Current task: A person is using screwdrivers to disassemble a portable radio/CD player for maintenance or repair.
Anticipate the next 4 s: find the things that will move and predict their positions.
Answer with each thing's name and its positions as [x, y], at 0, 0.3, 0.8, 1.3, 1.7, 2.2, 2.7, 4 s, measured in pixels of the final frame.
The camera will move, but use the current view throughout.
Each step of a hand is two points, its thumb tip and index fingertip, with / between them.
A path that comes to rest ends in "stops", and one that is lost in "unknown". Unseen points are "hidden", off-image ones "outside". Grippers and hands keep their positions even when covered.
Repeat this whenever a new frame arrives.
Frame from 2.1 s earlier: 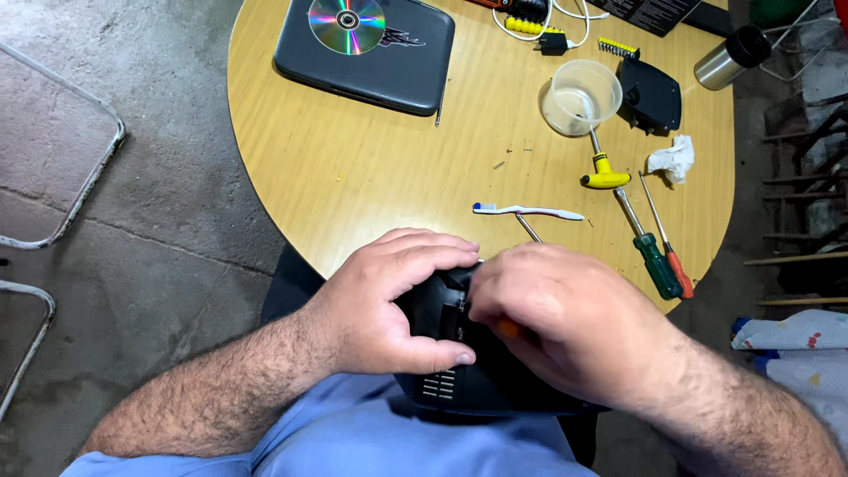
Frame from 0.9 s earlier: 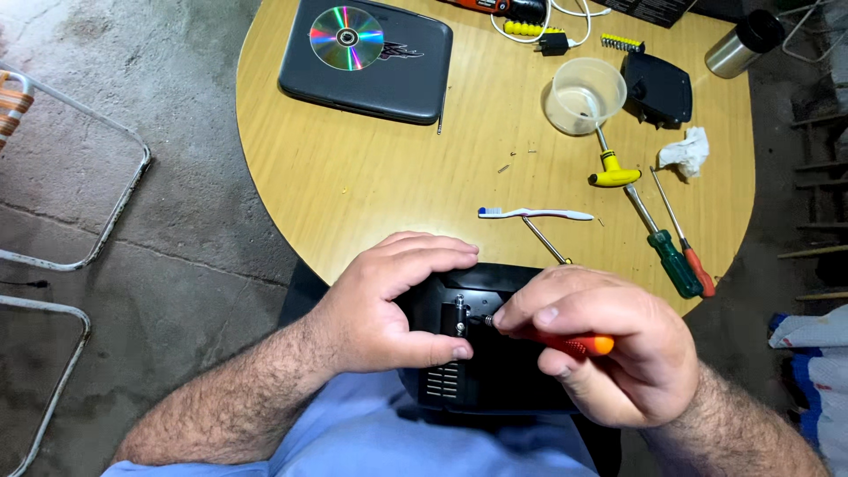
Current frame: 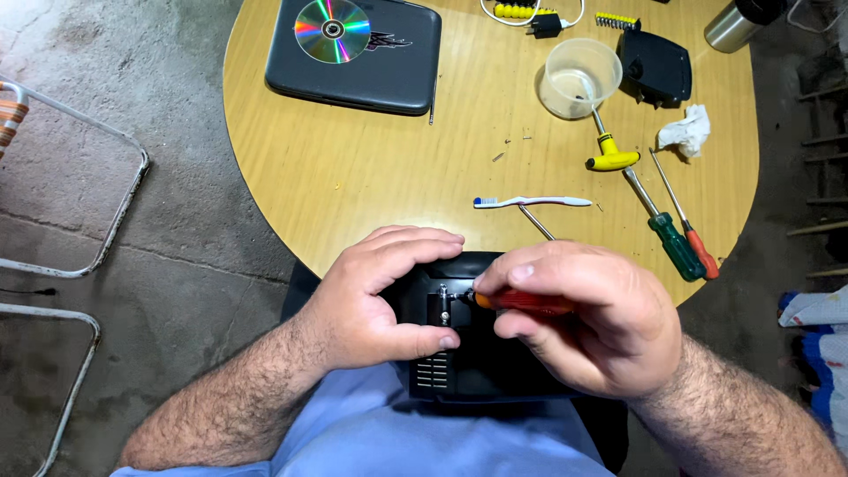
black portable radio/CD player: [490, 337] [490, 335] [489, 335] [484, 349] [481, 356] [477, 345] [497, 343] [520, 338]
orange-handled screwdriver: [514, 302] [515, 302] [513, 298] [498, 299] [488, 300] [467, 304] [493, 298] hidden
left hand: [457, 344]/[458, 250] [456, 342]/[460, 249] [455, 340]/[458, 248] [456, 337]/[457, 247] [458, 343]/[465, 256] [456, 345]/[464, 253] [463, 339]/[472, 255] [496, 273]/[510, 263]
right hand: [508, 330]/[517, 276] [511, 338]/[516, 278] [505, 327]/[512, 272] [482, 328]/[450, 292] [462, 331]/[459, 308] [502, 355]/[484, 300] [527, 319]/[517, 293] [530, 292]/[505, 263]

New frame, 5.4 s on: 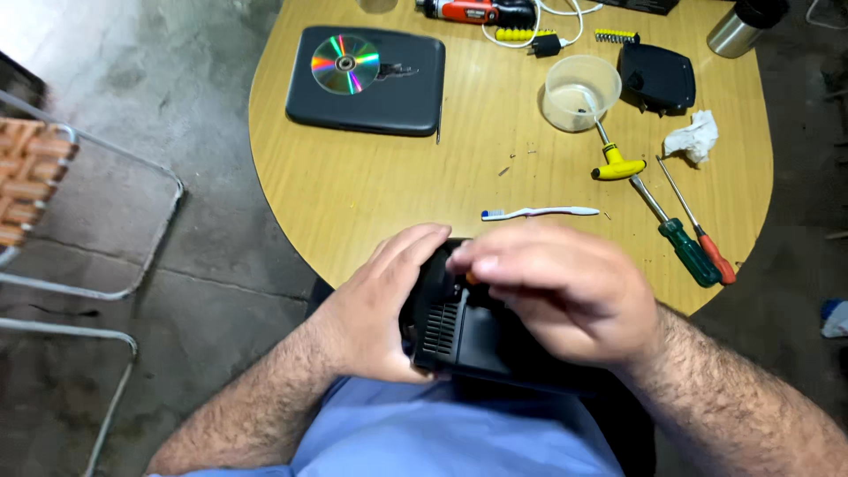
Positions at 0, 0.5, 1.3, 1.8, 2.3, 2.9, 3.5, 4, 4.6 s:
black portable radio/CD player: [498, 331] [496, 337] [489, 351] [495, 349] [493, 349] [488, 353] stops
orange-handled screwdriver: [473, 277] [474, 284] [466, 302] [480, 310] [485, 303] [477, 307] [490, 324] [478, 312] [476, 318]
left hand: [448, 368]/[443, 237] [448, 368]/[445, 247] [449, 375]/[445, 255] [452, 379]/[451, 259] [450, 383]/[448, 261] [445, 381]/[448, 261] [447, 374]/[453, 261] [448, 378]/[448, 260] [442, 385]/[452, 264]
right hand: [505, 289]/[476, 271] [476, 297]/[480, 269] [476, 337]/[479, 308] [518, 324]/[501, 304] [487, 308]/[484, 302] [477, 322]/[484, 306] [486, 351]/[507, 330] [492, 340]/[494, 318] [495, 341]/[487, 312]

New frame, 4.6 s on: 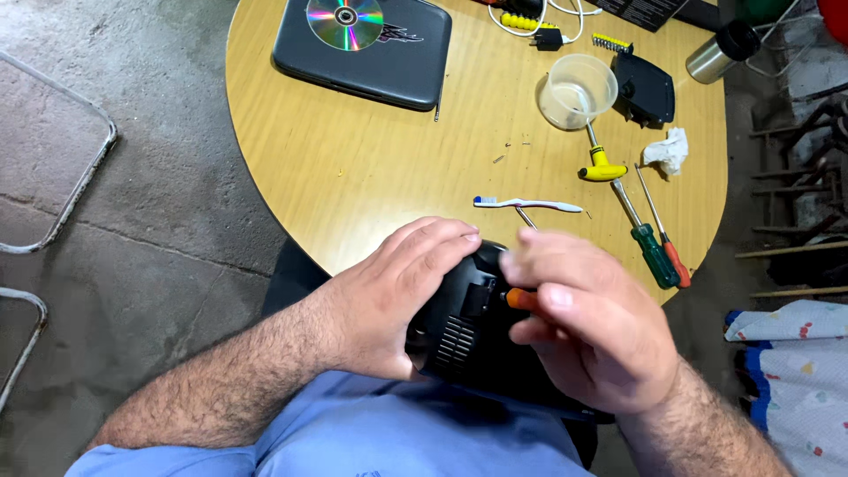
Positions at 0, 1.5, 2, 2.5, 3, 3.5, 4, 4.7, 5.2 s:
black portable radio/CD player: [498, 342] [524, 355] [542, 370] [513, 353] [479, 319] [495, 336] [517, 343] [475, 348] [502, 299]
orange-handled screwdriver: [521, 299] hidden hidden hidden [609, 341] [639, 389] [676, 368] [675, 376] [819, 439]
left hand: [441, 367]/[474, 242] [441, 399]/[439, 281] [480, 428]/[488, 347] [453, 415]/[479, 292] [420, 304]/[416, 204] [450, 235]/[440, 181] [413, 237]/[415, 211] [415, 356]/[425, 236] [443, 342]/[455, 207]
right hand: [530, 325]/[545, 294] [808, 365]/[794, 374] [619, 366]/[591, 339] [639, 326]/[595, 308] [596, 416]/[580, 294] [585, 412]/[608, 331] [682, 396]/[632, 306] [646, 391]/[637, 327] [816, 473]/[844, 443]

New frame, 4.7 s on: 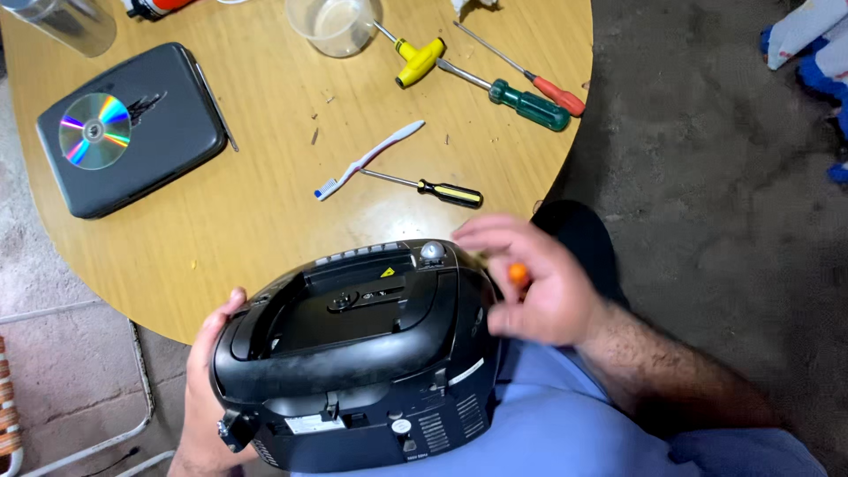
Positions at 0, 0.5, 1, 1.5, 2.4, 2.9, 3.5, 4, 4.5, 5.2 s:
black portable radio/CD player: [355, 358] [352, 297] [362, 332] [359, 336] [356, 324] [357, 335] [360, 343] [362, 334] [368, 344] [364, 337]
orange-handled screwdriver: [519, 276] [614, 301] [483, 285] [464, 280] [473, 268] [454, 279] [502, 303] [483, 266] [478, 289] [514, 321]
left hand: [287, 413]/[219, 311] [306, 383]/[223, 267] [315, 397]/[230, 294] [312, 388]/[228, 291] [315, 389]/[228, 283] [311, 392]/[227, 292] [316, 398]/[232, 296] [319, 400]/[236, 289] [314, 396]/[237, 297] [317, 405]/[241, 292]
right hand: [487, 319]/[463, 247] [630, 341]/[634, 294] [493, 330]/[513, 304] [487, 310]/[488, 290] [464, 269]/[470, 280] [451, 301]/[464, 280] [500, 334]/[454, 294] [467, 286]/[480, 284] [487, 327]/[473, 300] [511, 353]/[467, 301]

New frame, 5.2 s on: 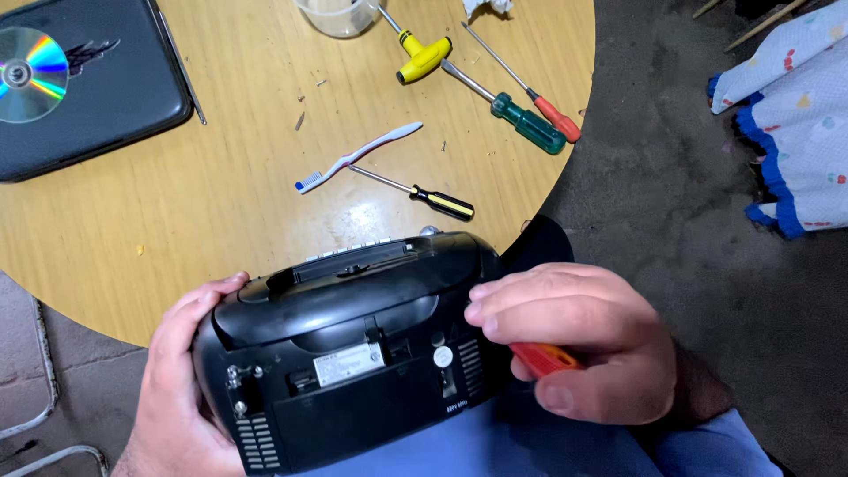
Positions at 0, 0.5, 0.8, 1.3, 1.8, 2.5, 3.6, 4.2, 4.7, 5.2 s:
black portable radio/CD player: [352, 350] [358, 354] [361, 354] [358, 348] [358, 345] [383, 354] [330, 393] [329, 391] [329, 396] [321, 402]
orange-handled screwdriver: [541, 358] [538, 335] [521, 332] [526, 326] [527, 319] [539, 329] [209, 438] [196, 448] [213, 440] [227, 447]
left hand: [295, 423]/[215, 293] [296, 420]/[218, 296] [290, 424]/[220, 299] [288, 411]/[222, 294] [285, 419]/[223, 296] [308, 450]/[245, 292] [288, 451]/[207, 316] [289, 451]/[208, 314] [287, 450]/[210, 318] [291, 452]/[211, 325]
right hand: [537, 393]/[488, 330] [527, 355]/[554, 346] [508, 351]/[545, 340] [487, 345]/[543, 345] [491, 337]/[551, 334] [525, 357]/[573, 339] [270, 426]/[210, 430] [250, 445]/[190, 450] [260, 443]/[233, 445] [241, 457]/[230, 471]

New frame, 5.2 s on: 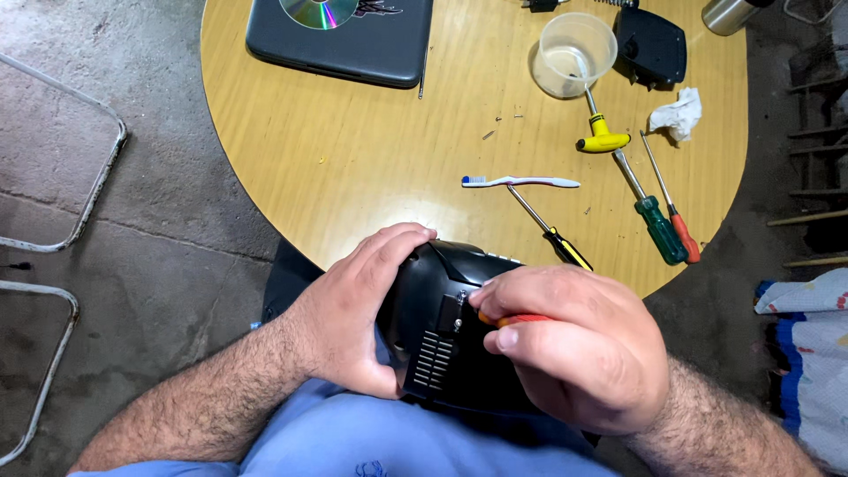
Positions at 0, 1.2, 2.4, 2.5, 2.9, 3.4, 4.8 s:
black portable radio/CD player: [477, 344] [440, 332] [460, 333] [467, 332] [460, 323] [474, 313] [509, 330]
orange-handled screwdriver: [509, 319] [606, 350] [596, 340] [598, 340] [601, 340] [613, 224] [584, 202]
left hand: [417, 374]/[429, 238] [333, 229]/[343, 215] [359, 241]/[382, 217] [348, 248]/[382, 221] [343, 274]/[387, 216] [366, 286]/[404, 205] [407, 335]/[414, 268]
right hand: [514, 333]/[507, 338] [605, 386]/[570, 299] [568, 363]/[569, 297] [574, 367]/[573, 297] [567, 357]/[577, 301] [599, 225]/[601, 212] [577, 201]/[573, 195]

